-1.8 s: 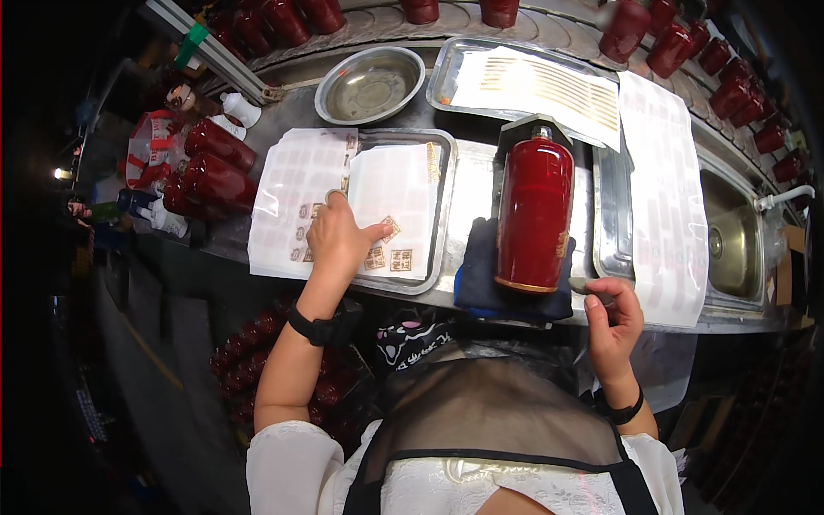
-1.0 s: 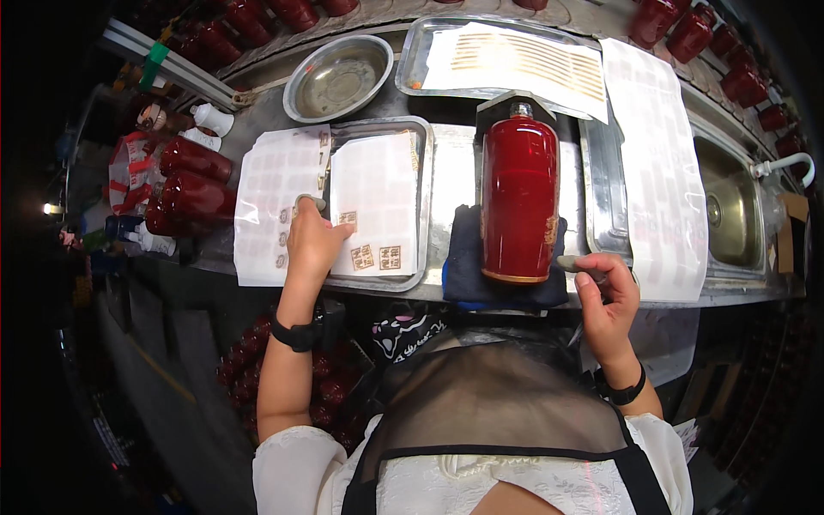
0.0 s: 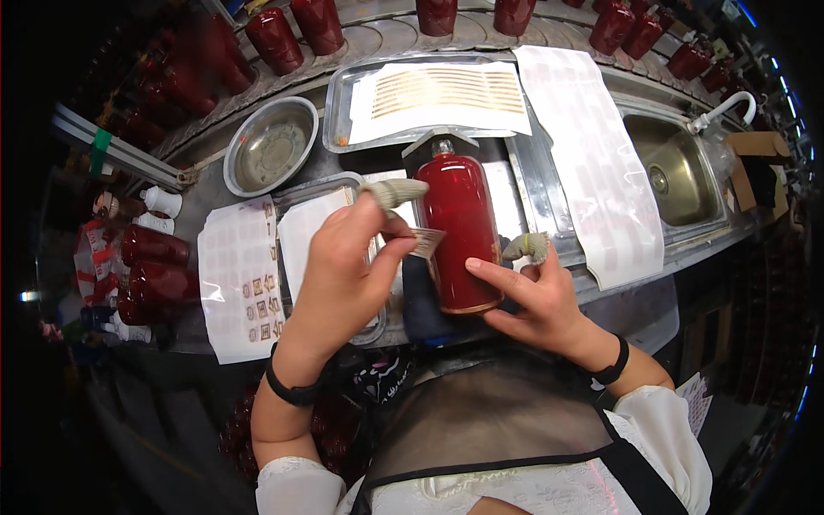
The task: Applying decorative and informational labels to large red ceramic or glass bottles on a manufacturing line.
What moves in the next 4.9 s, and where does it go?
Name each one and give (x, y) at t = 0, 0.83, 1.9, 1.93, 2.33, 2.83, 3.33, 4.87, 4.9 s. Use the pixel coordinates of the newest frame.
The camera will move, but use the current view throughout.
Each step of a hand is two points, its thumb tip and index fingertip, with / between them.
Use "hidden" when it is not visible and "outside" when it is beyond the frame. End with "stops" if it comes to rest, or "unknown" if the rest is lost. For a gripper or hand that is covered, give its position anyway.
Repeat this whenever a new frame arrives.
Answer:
square gold character decal: (426, 242) (455, 225) (469, 231) (469, 229) (471, 225) (469, 223) stops
blue squeegee card: hidden hidden hidden hidden hidden hidden (521, 259) (537, 186) (530, 185)
left hand: (404, 242)/(411, 191) (429, 219)/(402, 179) (441, 204)/(425, 181) (442, 204)/(425, 181) (444, 220)/(420, 185) (449, 220)/(425, 184) (428, 212)/(419, 186) (461, 231)/(423, 183) (459, 232)/(421, 184)
right hand: (497, 311)/(476, 262) (475, 225)/(489, 186) (466, 197)/(489, 174) (466, 196)/(490, 173) (473, 209)/(493, 175) (469, 210)/(492, 173) (498, 196)/(492, 167) (543, 166)/(536, 155) (530, 174)/(530, 151)

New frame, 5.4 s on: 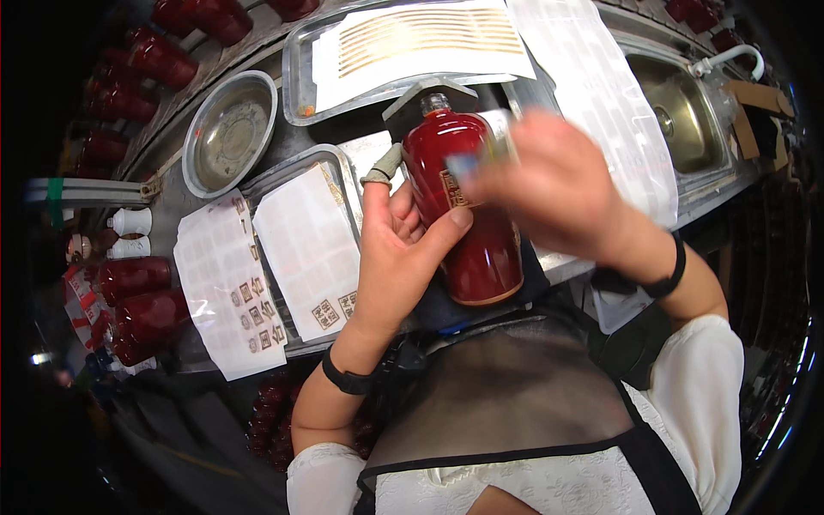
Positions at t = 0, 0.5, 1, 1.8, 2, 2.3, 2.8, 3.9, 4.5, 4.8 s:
glossy red bottle: (463, 206) (466, 183) (468, 200) (457, 196) (448, 184) stops
blue squeegee card: (463, 167) (479, 201) (492, 230) (571, 217) (600, 238) (612, 249) (554, 182) hidden (497, 155) (488, 216)
left hand: (462, 213)/(413, 149) (410, 208)/(420, 160) (449, 187)/(418, 154) (497, 201)/(503, 156) (528, 223)/(529, 181) (517, 248)/(510, 199) (441, 227)/(438, 187) (383, 239)/(372, 187) (414, 215)/(411, 176) (359, 140)/(377, 141)
right hand: (501, 190)/(490, 186) (458, 266)/(433, 252) (518, 240)/(506, 242) (565, 234)/(569, 207) (579, 256)/(583, 229) (579, 258)/(580, 230) (517, 176)/(522, 142) (441, 268)/(438, 262) (497, 172)/(505, 156) (507, 230)/(506, 220)

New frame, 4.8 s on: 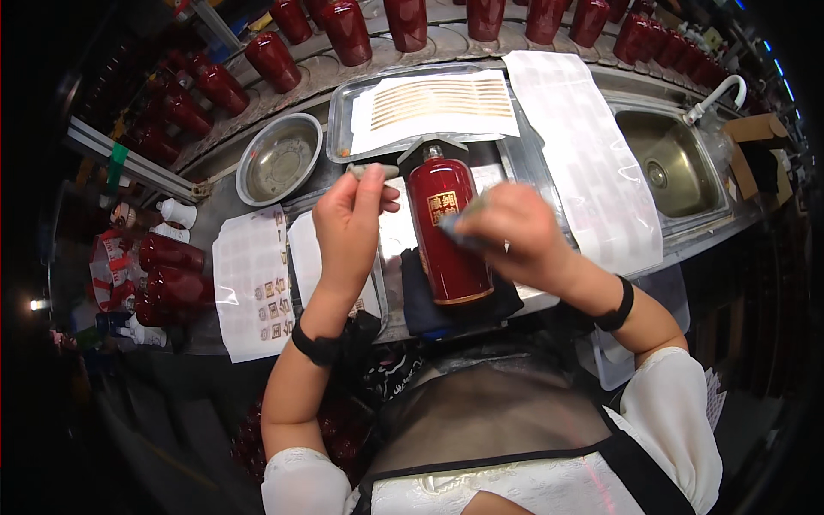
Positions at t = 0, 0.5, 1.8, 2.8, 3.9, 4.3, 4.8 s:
square gold character decal: (443, 207) (456, 193) hidden hidden hidden hidden hidden
glossy red bottle: (448, 228) (463, 216) (454, 490) (451, 514) hidden hidden hidden
glossy red bottle: (175, 287) (175, 287) hidden hidden (181, 285) (156, 297) (384, 277)
left hand: (375, 172)/(389, 177) (442, 137)/(422, 150) outside outside (180, 263)/(152, 288) (156, 276)/(130, 293) (323, 185)/(331, 176)
right hand: (475, 242)/(469, 230) (474, 291)/(487, 214) (377, 361)/(346, 341) (398, 384)/(366, 363) (517, 205)/(510, 181) (506, 225)/(498, 199) (435, 336)/(425, 228)

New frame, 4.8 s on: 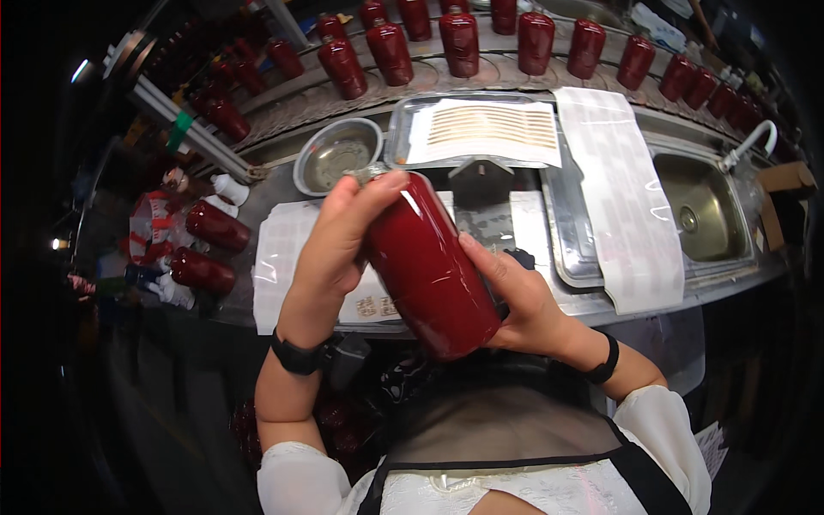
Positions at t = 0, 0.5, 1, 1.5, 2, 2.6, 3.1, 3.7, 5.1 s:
glossy red bottle: (427, 268) (505, 255) (492, 241) stops
long white cover sheet: (621, 196) (621, 196) (621, 196) (621, 196) (624, 207) (609, 170) (606, 145) (620, 121) (688, 359)
left hand: (389, 178)/(394, 174) (505, 223)/(487, 204) (473, 219)/(441, 185) (427, 238)/(419, 220) (421, 243)/(415, 230) (414, 250)/(407, 235) (397, 261)/(390, 243) (394, 263)/(388, 246) (370, 251)/(366, 238)
right hand: (461, 336)/(470, 232) (515, 330)/(542, 250) (591, 298)/(599, 275) (617, 304)/(627, 292) (621, 301)/(627, 291) (648, 207)/(652, 204) (627, 200)/(634, 183) (673, 134)/(671, 131) (665, 400)/(672, 398)

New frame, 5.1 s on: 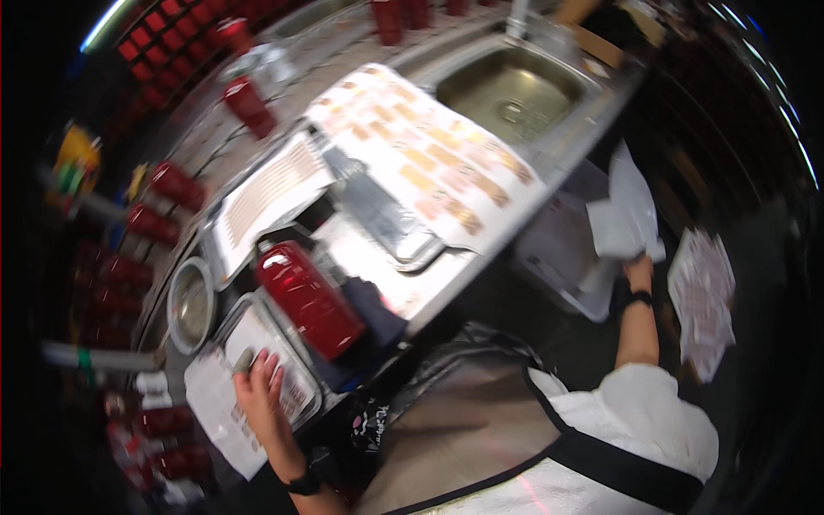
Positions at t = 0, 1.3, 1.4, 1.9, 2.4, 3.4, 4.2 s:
glossy red bottle: hidden hidden hidden (288, 72) (319, 53) (259, 97) (253, 110)
glossy red bottle: hidden (189, 154) (189, 154) (189, 154) (189, 154) (162, 205) (107, 319)
glossy red bottle: hidden (223, 117) (223, 117) (223, 117) (223, 117) (223, 117) (154, 219)
glossy red bottle: hidden (166, 203) (166, 203) (161, 210) (166, 199) (119, 304) hidden
left hand: (257, 359)/(253, 348) (133, 241)/(117, 256) (132, 228)/(115, 245) (145, 184)/(144, 193) (152, 171)/(153, 177) (157, 172)/(157, 183) (149, 183)/(147, 194)
right hand: (633, 260)/(639, 254) (252, 82)/(273, 47) (242, 83)/(268, 47) (268, 70)/(290, 41) (301, 49)/(322, 20) (240, 97)/(258, 64) (277, 54)/(288, 16)

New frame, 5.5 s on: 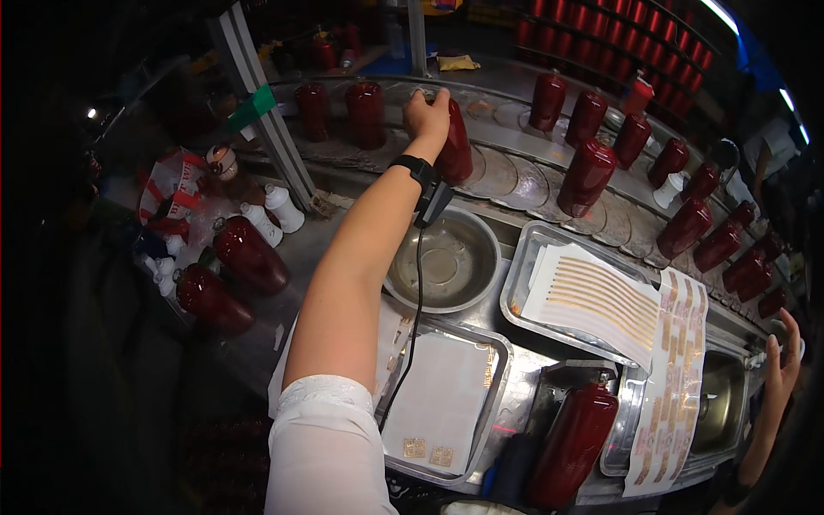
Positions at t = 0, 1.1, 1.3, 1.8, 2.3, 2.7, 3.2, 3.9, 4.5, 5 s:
glossy red bottle: (449, 139) (441, 126) (457, 131) (396, 137) (338, 206) stops
glossy red bottle: (684, 228) (684, 228) (684, 228) (684, 228) (684, 228) (684, 228) (515, 148) (282, 309) (303, 312) (316, 313)
left hand: (447, 91)/(429, 94) (452, 89)/(436, 89) (466, 91)/(448, 94) (397, 81)/(390, 86) (343, 161)/(336, 161) (484, 102)/(449, 84) (523, 101)/(505, 100) (292, 149)/(284, 154) (294, 168)/(281, 169) (294, 183)/(282, 171)
right hand: (773, 338)/(784, 311) (761, 390)/(769, 372) (760, 392)/(767, 376) (758, 387)/(762, 373) (747, 389)/(749, 374) (736, 407)/(739, 393) (731, 428)/(735, 417) (723, 400)/(724, 383) (745, 412)/(745, 394) (730, 422)/(730, 403)

